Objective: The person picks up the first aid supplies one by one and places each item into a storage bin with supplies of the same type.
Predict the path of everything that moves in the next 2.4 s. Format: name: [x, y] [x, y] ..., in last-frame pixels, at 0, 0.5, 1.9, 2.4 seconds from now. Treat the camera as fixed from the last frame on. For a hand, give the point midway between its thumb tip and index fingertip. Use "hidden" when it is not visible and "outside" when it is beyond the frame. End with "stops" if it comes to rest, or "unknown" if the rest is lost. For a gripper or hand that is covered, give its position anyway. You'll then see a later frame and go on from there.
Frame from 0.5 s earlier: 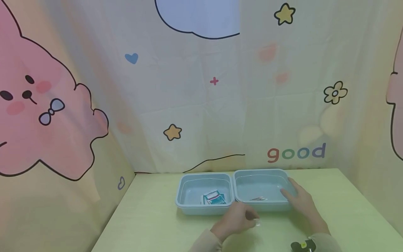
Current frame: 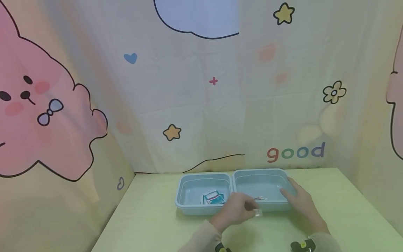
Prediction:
small white adhesive bandage packet: [258, 212] [259, 205] [260, 197] hidden
left hand: [257, 206] [258, 199] [260, 190] unknown

